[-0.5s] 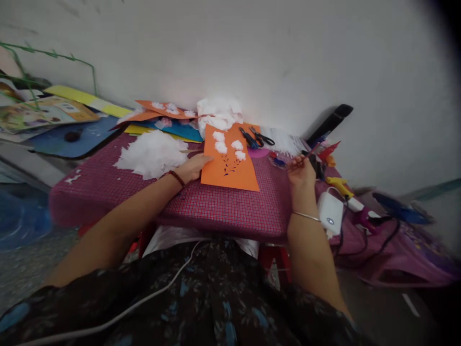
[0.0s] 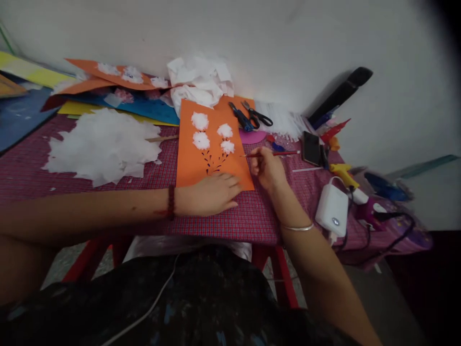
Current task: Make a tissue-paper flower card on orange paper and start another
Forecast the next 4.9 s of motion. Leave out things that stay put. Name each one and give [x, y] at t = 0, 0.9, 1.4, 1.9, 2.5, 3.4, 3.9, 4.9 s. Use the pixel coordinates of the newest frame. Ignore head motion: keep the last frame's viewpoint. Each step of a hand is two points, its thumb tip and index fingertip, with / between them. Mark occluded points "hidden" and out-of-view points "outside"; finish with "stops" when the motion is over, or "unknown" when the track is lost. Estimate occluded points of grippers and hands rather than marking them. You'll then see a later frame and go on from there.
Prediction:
red pencil: [272, 155] [269, 164] [270, 172] [272, 175] [273, 173] [277, 164] [272, 176] [278, 162]
left hand: [238, 203]/[242, 192] [231, 217]/[238, 200] [233, 220]/[235, 202] [231, 215]/[234, 203] [231, 217]/[235, 203] [229, 222]/[235, 201] stops
right hand: [260, 146]/[256, 153] [249, 160]/[243, 164] [246, 166]/[242, 166] [246, 167]/[242, 167] [246, 167]/[242, 168] [256, 160]/[250, 164] [249, 169]/[245, 170] [268, 154]/[263, 158]

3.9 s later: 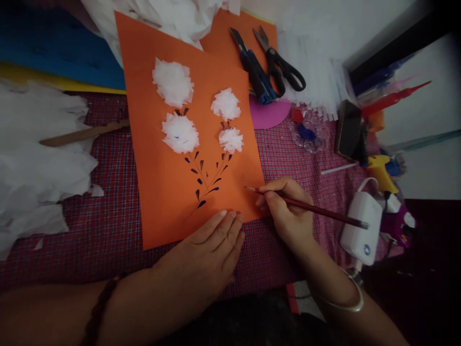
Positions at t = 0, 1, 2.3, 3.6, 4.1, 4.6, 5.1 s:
red pencil: [306, 207] [320, 181] [309, 164] [312, 182] [304, 180] [310, 175] [270, 226]
right hand: [267, 190]/[261, 194] [304, 166]/[294, 171] [287, 154]/[284, 157] [272, 174]/[272, 182] [273, 172]/[272, 178] [286, 158]/[275, 159] [259, 205]/[248, 203]

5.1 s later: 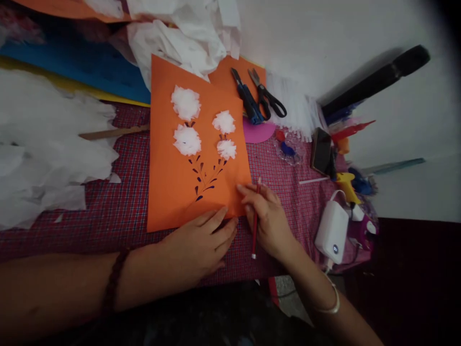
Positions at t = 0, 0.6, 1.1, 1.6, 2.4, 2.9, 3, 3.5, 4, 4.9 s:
red pencil: [256, 219] [249, 219] [246, 227] [262, 219] [357, 292] [290, 224] [282, 216] [245, 203] [246, 202] [245, 206]
left hand: [227, 259]/[235, 233] [224, 259]/[233, 235] [228, 258]/[234, 228] [228, 255]/[232, 228] [226, 251]/[236, 230] [226, 250]/[237, 230] [227, 251]/[238, 230] [229, 248]/[237, 218] stops
right hand: [248, 202]/[238, 199] [244, 201]/[232, 190] [242, 202]/[231, 191] [257, 206]/[247, 200] [303, 260]/[283, 250] unknown

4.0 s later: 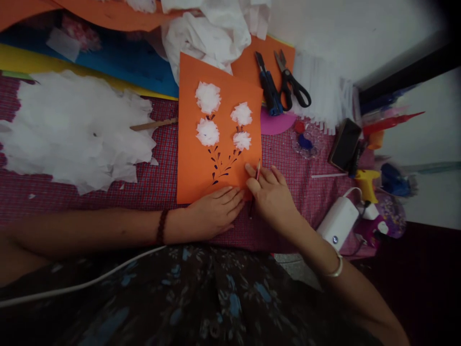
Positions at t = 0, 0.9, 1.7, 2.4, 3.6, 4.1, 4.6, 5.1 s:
red pencil: [254, 190] [253, 193] [306, 183] [290, 161] [289, 180] [292, 175] [287, 169] [285, 168]
right hand: [255, 192]/[247, 190] [254, 191]/[248, 191] [306, 174]/[279, 175] [278, 156]/[271, 166] [259, 170]/[258, 174] [264, 164]/[263, 165] [261, 161]/[258, 162] [259, 161]/[256, 162]

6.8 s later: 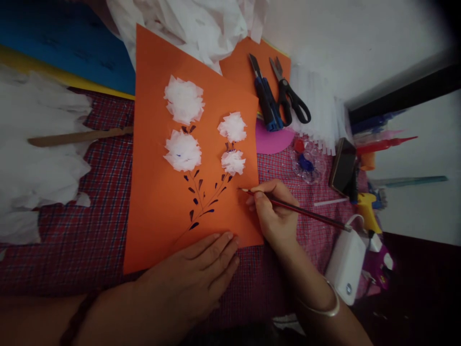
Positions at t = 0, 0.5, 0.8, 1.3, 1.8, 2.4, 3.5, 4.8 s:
red pencil: [295, 209] [297, 208] [298, 208] [301, 208] [301, 208] [309, 201] [300, 224] [303, 226]
right hand: [258, 192]/[254, 195] [259, 191]/[255, 195] [259, 193]/[254, 197] [262, 193]/[258, 197] [261, 194]/[257, 198] [278, 184]/[268, 188] [261, 207]/[258, 210] [262, 209]/[258, 213]

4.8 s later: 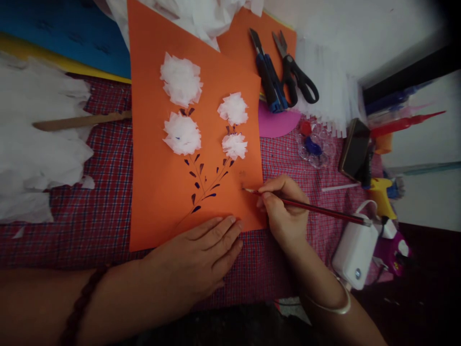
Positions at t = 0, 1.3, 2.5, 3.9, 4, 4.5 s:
red pencil: [308, 207] [309, 207] [310, 206] [311, 224] stops
right hand: [265, 193]/[261, 196] [267, 191]/[262, 194] [270, 189]/[265, 192] [265, 202]/[261, 204] [265, 203]/[261, 205] [265, 207]/[260, 210]

